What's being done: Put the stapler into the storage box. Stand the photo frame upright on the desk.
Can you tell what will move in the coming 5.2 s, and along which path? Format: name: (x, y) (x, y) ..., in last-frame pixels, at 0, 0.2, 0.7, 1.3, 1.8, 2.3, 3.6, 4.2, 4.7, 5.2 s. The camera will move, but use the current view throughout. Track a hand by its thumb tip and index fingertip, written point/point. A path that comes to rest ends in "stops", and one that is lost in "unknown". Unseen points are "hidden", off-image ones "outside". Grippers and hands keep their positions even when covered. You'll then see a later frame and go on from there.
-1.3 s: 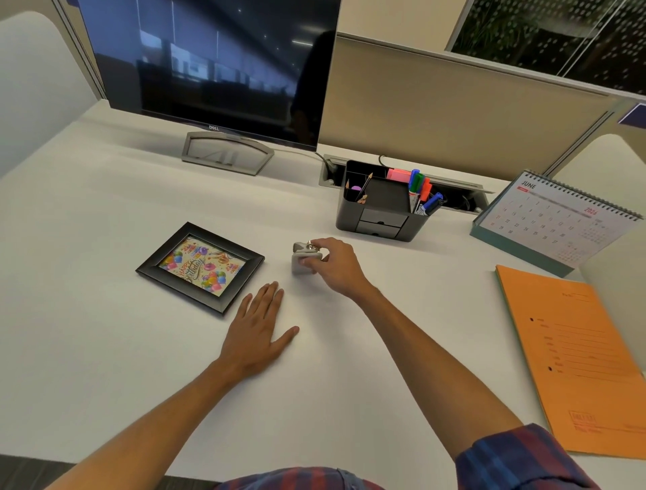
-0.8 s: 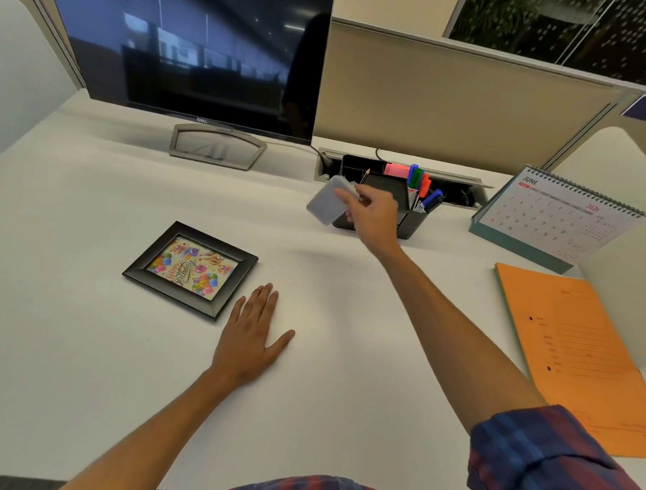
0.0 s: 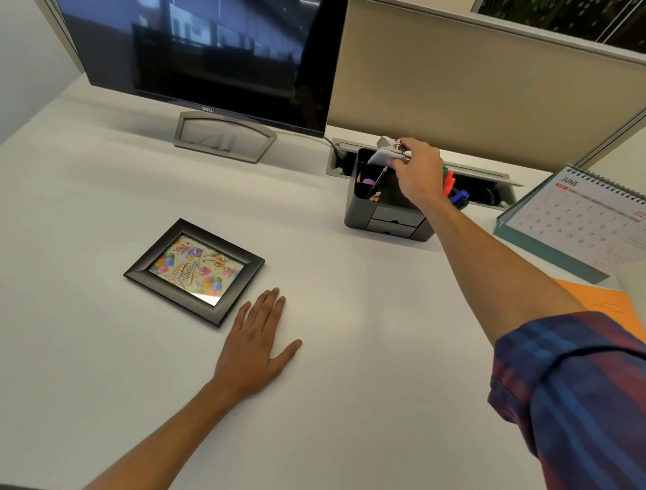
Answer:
black photo frame with birthday picture: (196, 271) (196, 271) (196, 271) (196, 271) (196, 271) (196, 271) (209, 237) (237, 232) (241, 208) (231, 179)
left hand: (295, 338)/(281, 296) (296, 338)/(281, 296) (296, 338)/(281, 296) (296, 338)/(281, 296) (288, 338)/(279, 314) (250, 350)/(244, 338) (206, 288)/(182, 267) (229, 273)/(218, 237) (234, 246)/(224, 215) (227, 213)/(217, 186)
right hand: (392, 156)/(398, 144) (391, 155)/(397, 142) (397, 155)/(391, 165) (380, 154)/(376, 152) (321, 210)/(319, 205) (264, 264)/(268, 253) (270, 264)/(268, 246) (274, 256)/(282, 242) (268, 232)/(282, 220) (248, 224)/(271, 192)

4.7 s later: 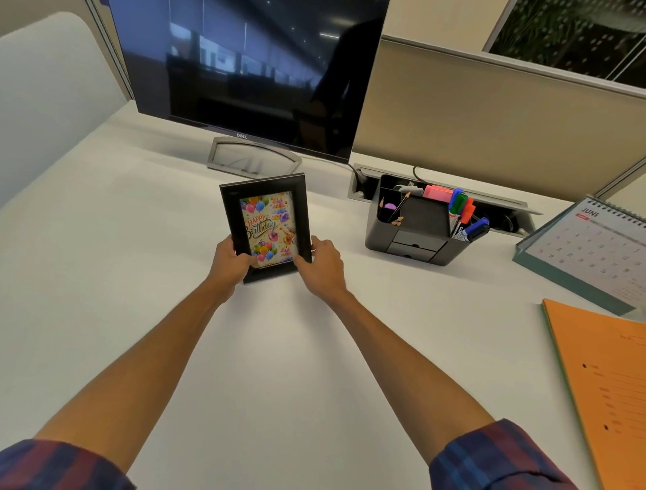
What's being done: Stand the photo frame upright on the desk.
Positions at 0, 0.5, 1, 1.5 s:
black photo frame with birthday picture: (268, 228) (260, 201) (256, 188) (257, 189)
left hand: (260, 264)/(252, 235) (255, 232)/(246, 207) (251, 221)/(241, 198) (244, 261)/(220, 235)
right hand: (293, 252)/(306, 241) (274, 244)/(297, 214) (274, 235)/(296, 201) (306, 266)/(316, 240)

